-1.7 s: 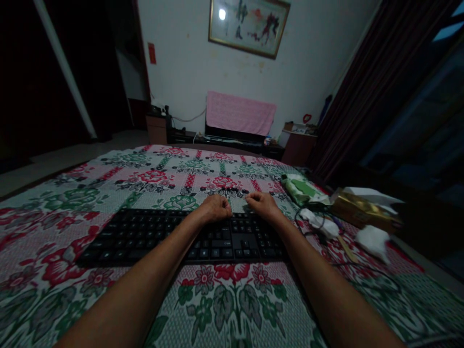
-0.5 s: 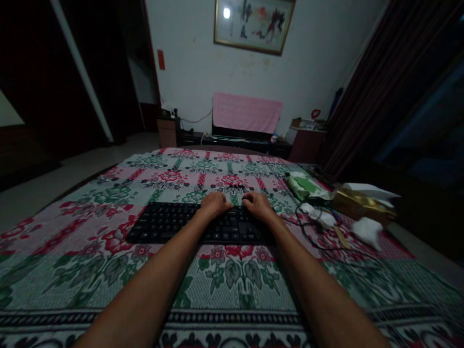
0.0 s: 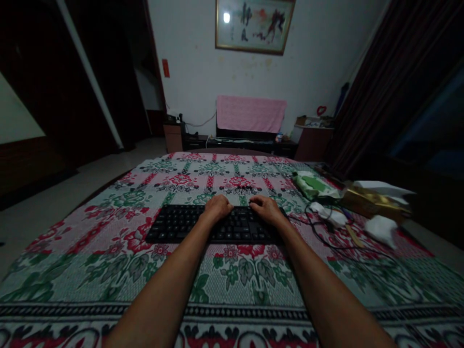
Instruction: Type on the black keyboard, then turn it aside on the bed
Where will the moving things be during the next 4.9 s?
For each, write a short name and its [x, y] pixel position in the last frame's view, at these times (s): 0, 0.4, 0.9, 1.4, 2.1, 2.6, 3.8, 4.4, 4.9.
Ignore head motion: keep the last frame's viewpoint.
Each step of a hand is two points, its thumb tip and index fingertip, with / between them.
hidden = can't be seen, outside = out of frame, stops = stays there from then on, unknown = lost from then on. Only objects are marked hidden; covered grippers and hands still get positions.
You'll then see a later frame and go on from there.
left hand: [232, 207]/[228, 210] [240, 207]/[234, 211] [246, 206]/[246, 210] [244, 205]/[244, 209] [240, 207]/[239, 211] [239, 203]/[241, 205] [247, 208]/[250, 207] [249, 208]/[251, 209] [247, 206]/[246, 209]

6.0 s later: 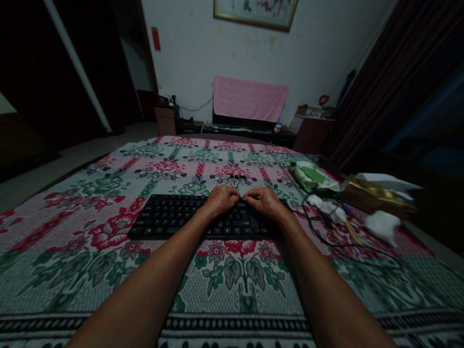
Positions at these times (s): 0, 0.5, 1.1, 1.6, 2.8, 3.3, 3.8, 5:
left hand: [237, 198]/[241, 198] [242, 199]/[241, 199] [242, 200]/[239, 200] [241, 200]/[239, 200] [237, 198]/[238, 199] [234, 196]/[232, 201] [238, 191]/[236, 194] [246, 194]/[237, 198]

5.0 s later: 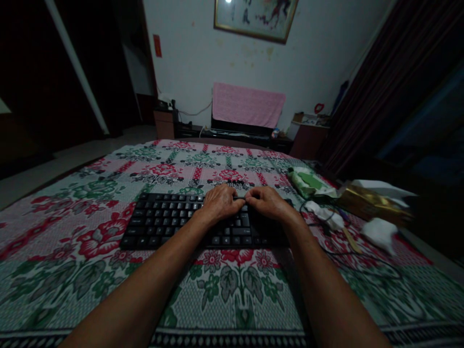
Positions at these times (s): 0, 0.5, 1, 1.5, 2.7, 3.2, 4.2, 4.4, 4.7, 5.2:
left hand: [244, 200]/[234, 204] [243, 203]/[234, 207] [245, 201]/[234, 206] [246, 201]/[234, 205] [243, 205]/[233, 211] [243, 205]/[233, 211] [242, 206]/[233, 209] [241, 206]/[233, 209] [240, 206]/[233, 210] [237, 208]/[233, 211]
right hand: [249, 198]/[247, 202] [248, 203]/[248, 206] [246, 204]/[247, 207] [247, 203]/[245, 204] [247, 208]/[243, 209] unknown

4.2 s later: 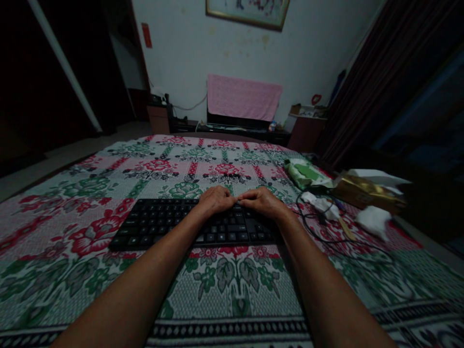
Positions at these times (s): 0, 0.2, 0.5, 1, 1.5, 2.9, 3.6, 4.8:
left hand: [238, 198]/[229, 203] [237, 198]/[229, 202] [236, 199]/[229, 203] [233, 201]/[229, 204] [227, 195]/[227, 200] [226, 199]/[226, 203] [230, 195]/[229, 201] [226, 186]/[228, 188]
right hand: [242, 203]/[237, 201] [242, 202]/[237, 202] [241, 201]/[238, 204] [239, 200]/[239, 205] [241, 199]/[235, 197] [237, 201]/[236, 202] [241, 189]/[240, 192] [239, 188]/[231, 186]

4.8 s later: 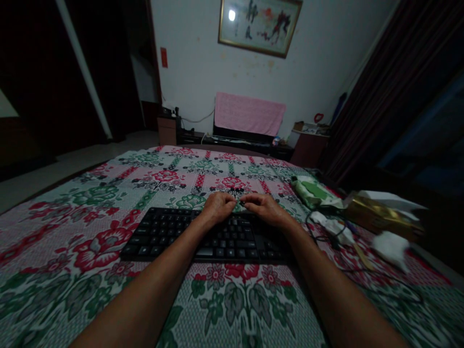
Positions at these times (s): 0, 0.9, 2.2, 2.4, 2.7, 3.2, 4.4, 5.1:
small black keycap: [239, 200] [242, 199] [242, 213] [241, 214] [241, 216] [242, 216] hidden hidden
left hand: [234, 202]/[236, 204] [240, 201]/[240, 201] [234, 207]/[236, 207] [236, 211]/[238, 212] [239, 213]/[238, 215] [238, 214]/[238, 216] [220, 205]/[219, 207] [227, 203]/[226, 204]
right hand: [247, 205]/[240, 202] [244, 203]/[242, 198] [245, 215]/[243, 214] [245, 216]/[244, 215] [245, 216]/[243, 217] [244, 216]/[245, 218] [245, 190]/[244, 189] [243, 195]/[241, 198]

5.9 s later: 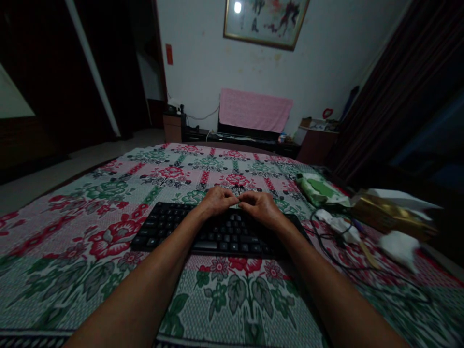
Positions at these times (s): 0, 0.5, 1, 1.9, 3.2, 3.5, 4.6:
small black keycap: [239, 200] [241, 204] [238, 208] [238, 210] [238, 211] [238, 211] hidden
left hand: [236, 200]/[234, 204] [225, 199]/[225, 201] [236, 208]/[234, 211] [237, 208]/[231, 213] [236, 209]/[233, 211] [236, 209]/[233, 211] [226, 202]/[223, 205]
right hand: [243, 204]/[237, 200] [246, 206]/[240, 203] [243, 212]/[236, 209] [243, 212]/[238, 210] [242, 212]/[239, 211] [242, 211]/[240, 212] [247, 190]/[244, 189]

